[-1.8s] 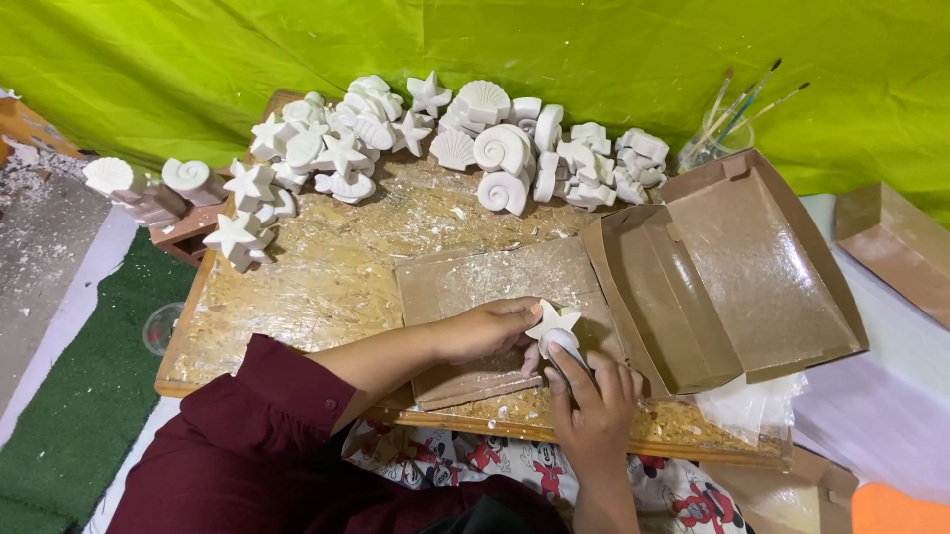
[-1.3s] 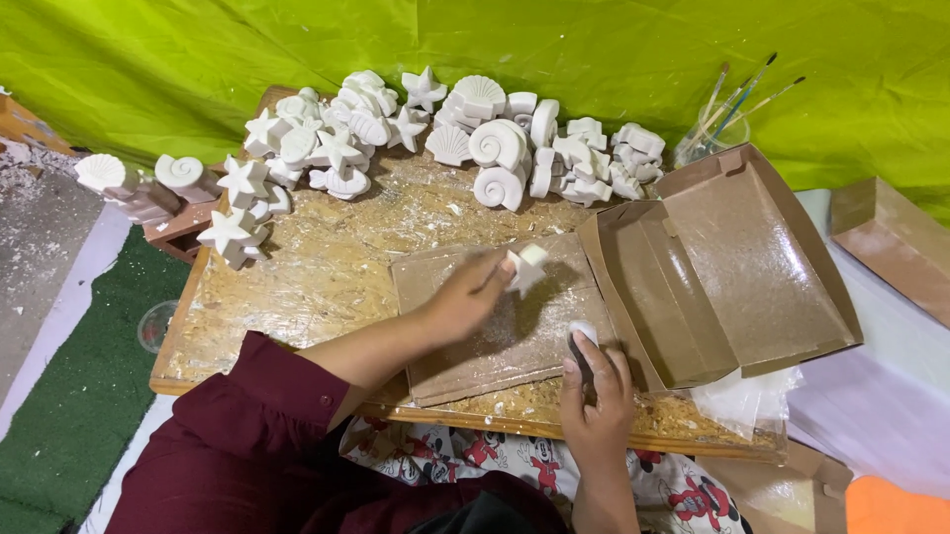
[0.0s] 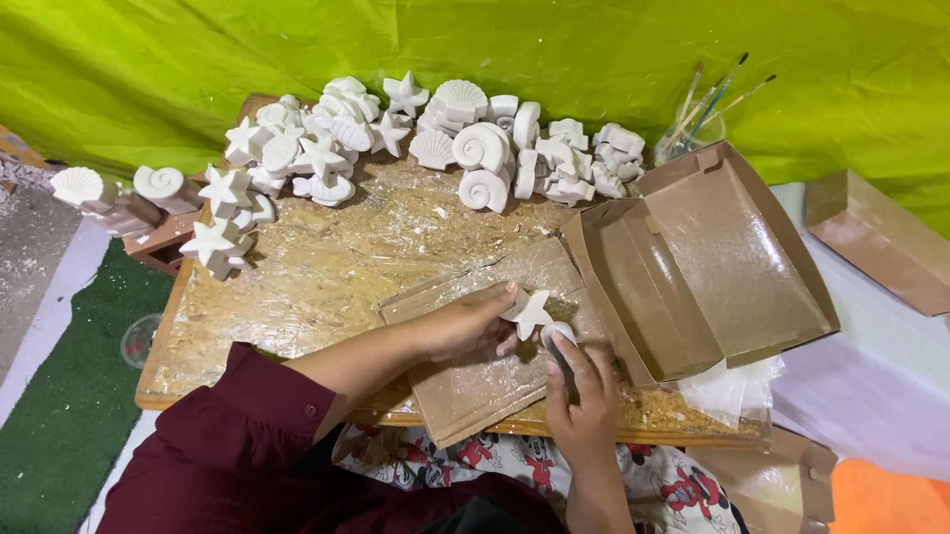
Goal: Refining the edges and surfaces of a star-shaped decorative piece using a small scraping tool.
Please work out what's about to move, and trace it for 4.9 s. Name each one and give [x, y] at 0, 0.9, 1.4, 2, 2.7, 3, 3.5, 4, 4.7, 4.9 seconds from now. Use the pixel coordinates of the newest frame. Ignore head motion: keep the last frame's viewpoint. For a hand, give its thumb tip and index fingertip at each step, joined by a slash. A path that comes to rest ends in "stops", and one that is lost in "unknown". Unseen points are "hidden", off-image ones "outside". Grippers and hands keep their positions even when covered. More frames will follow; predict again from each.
white plaster star: [530, 313] [520, 312] [519, 316] [522, 316] [522, 311] [522, 316] [523, 319] [523, 314] [519, 336] [521, 335]
small gray scraping tool: [561, 346] [546, 336] [544, 335] [543, 337] [528, 344] [557, 331] [548, 335] [528, 343] [550, 334] [563, 331]
left hand: [514, 291]/[526, 284] [511, 279]/[522, 327] [510, 287]/[532, 313] [511, 291]/[519, 283] [506, 287]/[512, 279] [510, 293]/[533, 308] [510, 292]/[523, 288] [510, 292]/[526, 295] [508, 300]/[521, 328] [506, 298]/[522, 319]
right hand: [552, 372]/[557, 340] [536, 357]/[535, 331] [535, 360]/[534, 330] [535, 361]/[531, 329] [529, 367]/[519, 337] [550, 355]/[546, 323] [542, 358]/[538, 330] [531, 365]/[520, 338] [549, 360]/[537, 334] [559, 356]/[547, 327]

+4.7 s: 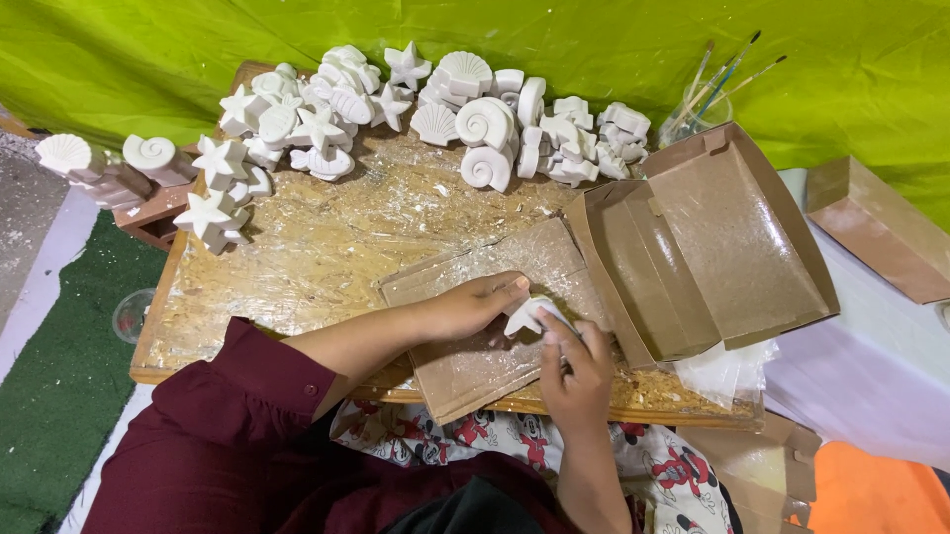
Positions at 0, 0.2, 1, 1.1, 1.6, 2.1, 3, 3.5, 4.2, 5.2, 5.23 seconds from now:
left hand: [514, 280]/[525, 308] [511, 278]/[525, 300] [518, 283]/[523, 312] [521, 287]/[533, 307] [529, 309]/[543, 297] [522, 314]/[541, 300] [517, 289]/[534, 301] [512, 284]/[534, 311] [519, 272]/[541, 313] [532, 268]/[534, 285] [533, 269]/[535, 285]
right hand: [553, 340]/[541, 314] [562, 336]/[552, 307] [551, 342]/[536, 322] [550, 344]/[533, 323] [566, 335]/[556, 307] [564, 336]/[555, 306] [561, 336]/[553, 309] [558, 338]/[553, 312] [535, 346]/[525, 328] [552, 345]/[538, 322] [550, 346]/[537, 324]

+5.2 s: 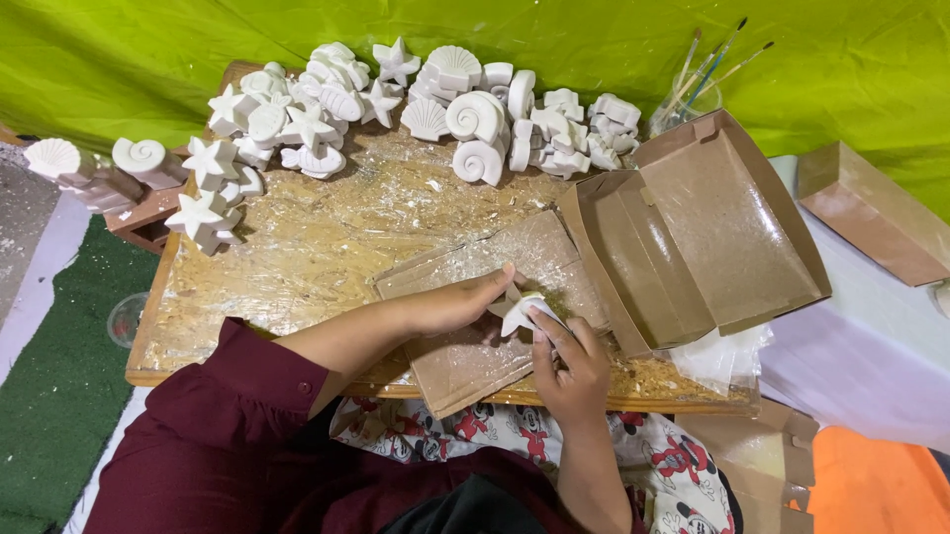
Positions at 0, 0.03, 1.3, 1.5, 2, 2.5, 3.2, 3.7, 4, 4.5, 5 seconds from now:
white plaster star: [517, 313] [516, 313] [516, 281] [516, 286] [519, 297] [518, 299] [524, 283] [522, 291] [522, 296] [521, 316] [522, 308]
small gray scraping tool: [545, 316] [543, 316] [521, 335] [517, 338] [522, 355] [529, 357] [589, 305] [553, 311] [551, 317] [569, 311] [566, 313]
left hand: [522, 258]/[526, 277] [523, 259]/[527, 277] [496, 258]/[510, 259] [491, 256]/[505, 263] [500, 262]/[515, 278] [507, 264]/[511, 268] [517, 303]/[533, 262] [509, 300]/[526, 281] [525, 322]/[536, 288] [518, 336]/[527, 320] [520, 327]/[522, 318]
right hand: [546, 336]/[531, 313] [545, 337]/[530, 316] [512, 352]/[544, 295] [507, 354]/[539, 295] [503, 376]/[525, 320] [514, 372]/[536, 313] [592, 334]/[616, 293] [560, 336]/[554, 303] [555, 340]/[543, 314] [567, 334]/[554, 312] [564, 333]/[549, 313]

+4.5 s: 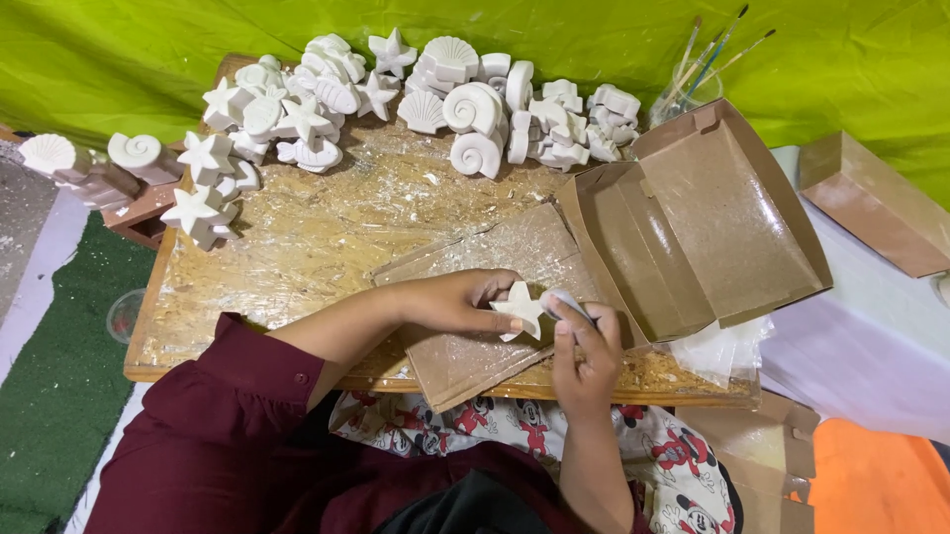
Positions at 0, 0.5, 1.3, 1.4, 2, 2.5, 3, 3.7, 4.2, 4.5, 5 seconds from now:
white plaster star: [520, 310] [521, 303] [520, 302] [519, 303] [518, 299] [517, 299] [517, 299] [520, 300] [521, 297] [521, 286] [515, 268]
left hand: [517, 330]/[526, 314] [518, 322]/[520, 313] [520, 329]/[536, 301] [521, 325]/[537, 300] [518, 319]/[529, 297] [516, 319]/[526, 300] [511, 318]/[520, 304] [514, 319]/[523, 305] [515, 316]/[526, 297] [508, 291]/[519, 279] [498, 252]/[520, 261]

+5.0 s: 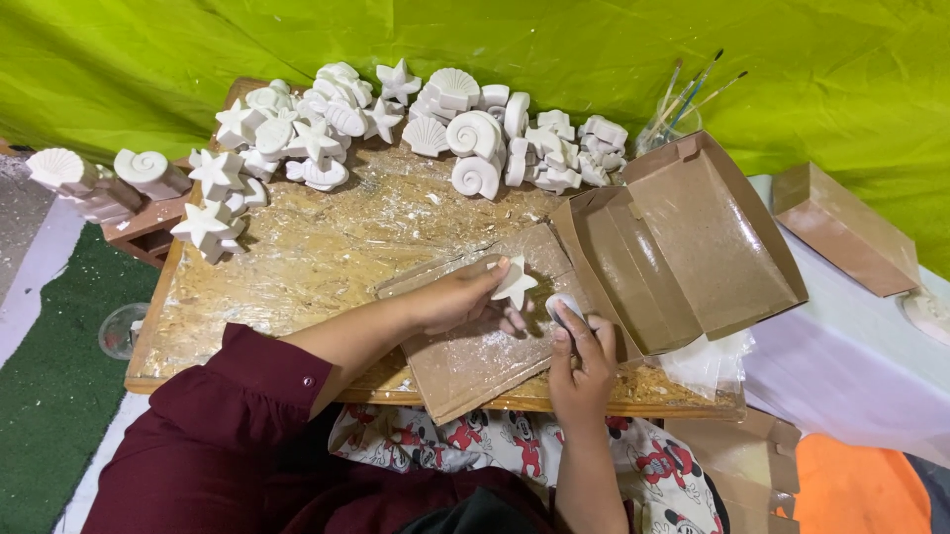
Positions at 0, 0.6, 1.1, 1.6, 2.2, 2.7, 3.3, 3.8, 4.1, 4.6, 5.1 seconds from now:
white plaster star: [514, 282] [502, 322] stops
small gray scraping tool: [566, 310] [536, 330] [533, 338] [532, 338] [537, 333] [537, 336] [542, 327] [538, 329] [539, 328] [535, 332] [549, 326]
left hand: [499, 266]/[518, 276] [500, 270]/[514, 325] [503, 265]/[511, 322] [504, 266]/[513, 328] [501, 278]/[510, 342] [500, 266]/[512, 313] [497, 267]/[515, 320] [492, 265]/[509, 304] [495, 268]/[511, 316] stops
right hand: [564, 335]/[558, 310] [533, 345]/[519, 325] [526, 350]/[515, 334] [529, 351]/[516, 336] [533, 347]/[520, 331] [532, 346]/[521, 331] [536, 343]/[524, 323] [531, 346]/[519, 327] [535, 347]/[521, 331] [526, 347]/[515, 331] [541, 340]/[531, 321]

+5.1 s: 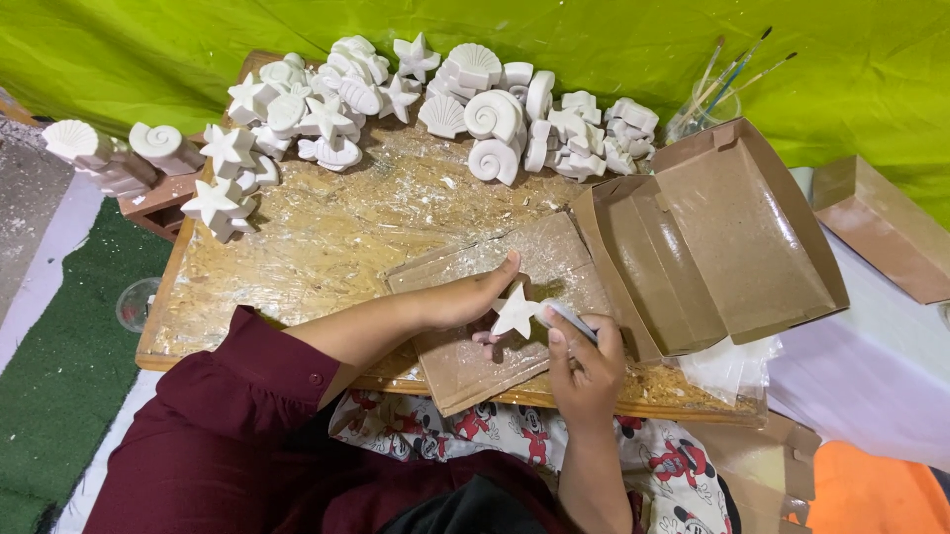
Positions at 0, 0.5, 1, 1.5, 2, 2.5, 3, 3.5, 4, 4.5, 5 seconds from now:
left hand: [517, 257]/[528, 308] [520, 271]/[531, 306] [529, 344]/[542, 306] [530, 339]/[542, 308] [525, 340]/[537, 311] [526, 341]/[537, 313] [525, 340]/[536, 310] [525, 339]/[537, 311] [525, 350]/[539, 314] [526, 350]/[543, 306] [522, 343]/[540, 289]

